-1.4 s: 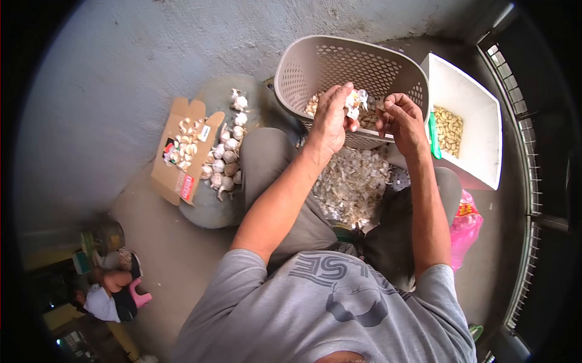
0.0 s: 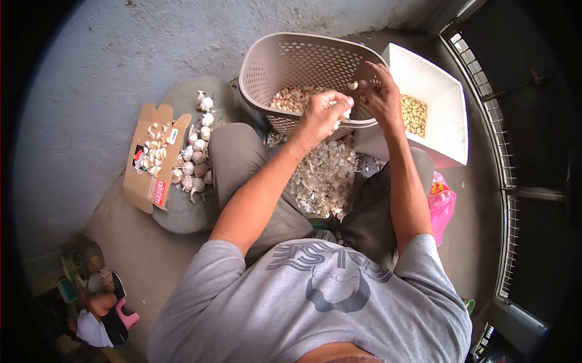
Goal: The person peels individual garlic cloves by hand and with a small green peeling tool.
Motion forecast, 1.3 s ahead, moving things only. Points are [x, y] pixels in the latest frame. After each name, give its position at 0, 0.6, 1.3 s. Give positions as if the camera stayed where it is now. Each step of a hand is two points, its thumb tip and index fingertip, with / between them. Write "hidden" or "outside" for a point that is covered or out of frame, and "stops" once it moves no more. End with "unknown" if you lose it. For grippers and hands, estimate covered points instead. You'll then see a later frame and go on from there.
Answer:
white garlic bulb: [345, 110] [334, 99] [315, 91]
left hand: [352, 101]/[350, 108] [327, 76]/[331, 91] [296, 67]/[316, 88]
right hand: [362, 78]/[362, 69] [341, 88]/[333, 88] [327, 98]/[327, 92]

